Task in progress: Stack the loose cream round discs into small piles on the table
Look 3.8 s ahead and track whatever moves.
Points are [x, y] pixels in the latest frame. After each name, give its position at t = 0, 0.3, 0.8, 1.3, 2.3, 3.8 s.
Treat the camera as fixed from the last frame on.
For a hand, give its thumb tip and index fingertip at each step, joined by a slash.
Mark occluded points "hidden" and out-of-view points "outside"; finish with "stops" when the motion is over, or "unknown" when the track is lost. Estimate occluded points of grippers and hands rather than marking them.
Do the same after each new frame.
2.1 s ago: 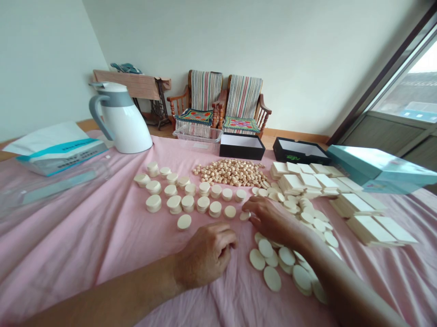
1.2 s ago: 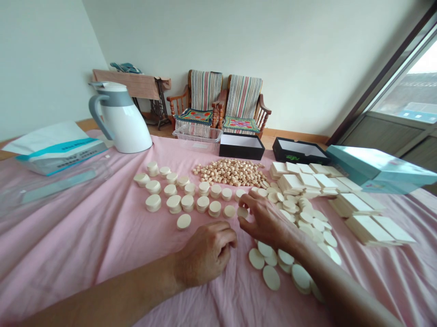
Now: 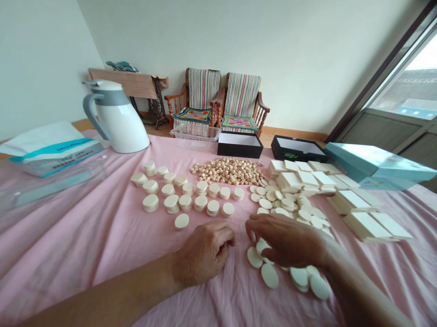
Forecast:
cream round disc: hidden hidden [240, 207] [228, 207] stops
right hand: [269, 252]/[254, 244] [275, 256]/[256, 245] [250, 215]/[242, 208] [238, 215]/[227, 205] [270, 193]/[262, 187] [257, 214]/[255, 209]

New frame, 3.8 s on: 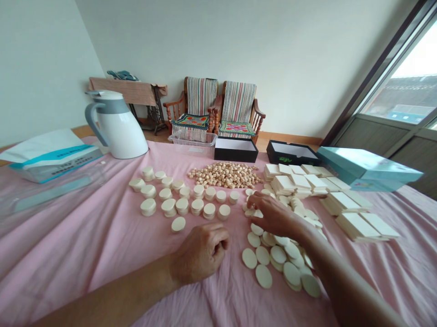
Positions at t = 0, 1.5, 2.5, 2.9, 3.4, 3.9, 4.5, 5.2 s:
cream round disc: hidden [247, 207] [247, 206] [246, 209] [247, 210] [239, 218] [239, 205] [225, 206]
right hand: [252, 216]/[250, 211] [257, 205]/[247, 197] [250, 207]/[245, 204] [251, 212]/[246, 210] [249, 213]/[245, 208] [243, 224]/[239, 217] [243, 213]/[241, 207] [226, 212]/[228, 206]

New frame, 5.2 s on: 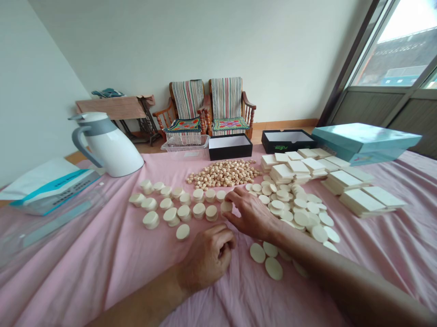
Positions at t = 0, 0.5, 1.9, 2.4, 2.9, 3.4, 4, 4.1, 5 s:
right hand: [228, 212]/[229, 206] [251, 189]/[248, 188] [253, 212]/[241, 215] [257, 222]/[249, 216] [254, 204]/[248, 208] [255, 221]/[250, 217] [223, 197]/[220, 193] [223, 198]/[220, 193] [248, 189]/[251, 189]

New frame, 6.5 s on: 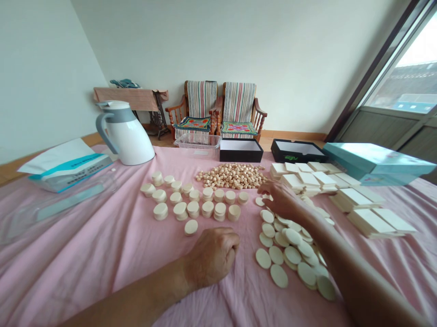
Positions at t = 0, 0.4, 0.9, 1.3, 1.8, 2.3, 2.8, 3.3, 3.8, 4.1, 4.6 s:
cream round disc: [259, 202] [260, 200] [251, 197] [251, 197] [251, 197] hidden hidden hidden hidden hidden hidden
cream round disc: hidden hidden hidden [266, 197] [264, 193] [253, 196] [252, 196] [252, 196] hidden hidden hidden
cream round disc: hidden hidden hidden hidden hidden hidden [269, 215] [261, 201] [253, 195] stops
right hand: [267, 199]/[260, 197] [261, 204]/[258, 200] [263, 195]/[256, 189] [273, 198]/[268, 196] [267, 196]/[264, 193] [256, 200]/[253, 197] [278, 220]/[267, 210] [269, 207]/[258, 201] [260, 200]/[252, 194] [275, 209]/[260, 206] [269, 214]/[259, 208]

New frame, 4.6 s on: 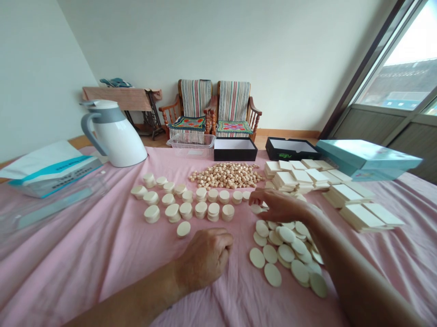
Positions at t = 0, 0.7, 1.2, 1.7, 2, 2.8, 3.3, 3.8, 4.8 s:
cream round disc: [256, 208] [247, 193] stops
cream round disc: hidden hidden hidden hidden [264, 203] [256, 196] [256, 195] hidden hidden
cream round disc: hidden hidden hidden hidden hidden hidden [266, 198] [259, 192] [255, 193]
right hand: [263, 213]/[252, 207] [248, 195]/[251, 191] [248, 199]/[245, 191] [251, 200]/[243, 189] [272, 204]/[262, 200] [260, 191]/[261, 191] [275, 201]/[263, 195] [259, 194]/[259, 193] [273, 205]/[263, 201]

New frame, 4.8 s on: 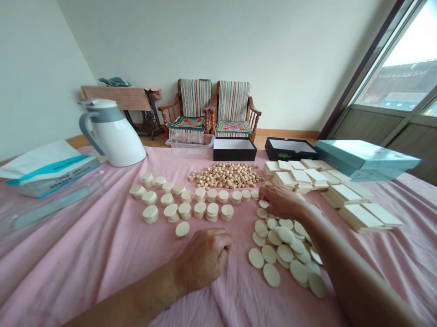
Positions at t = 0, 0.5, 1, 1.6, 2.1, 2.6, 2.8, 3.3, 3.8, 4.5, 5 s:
cream round disc: [264, 203] [254, 191] [255, 192] [255, 193] hidden hidden hidden hidden hidden hidden hidden
cream round disc: hidden hidden hidden [266, 211] [257, 193] stops
right hand: [272, 206]/[262, 202] [259, 193]/[257, 190] [255, 193]/[253, 190] [273, 216]/[264, 210] [262, 197]/[255, 191] [268, 188]/[267, 187] [268, 189]/[266, 191] [266, 187]/[258, 184] [259, 187]/[256, 187] [262, 187]/[260, 189] [261, 212]/[262, 210]

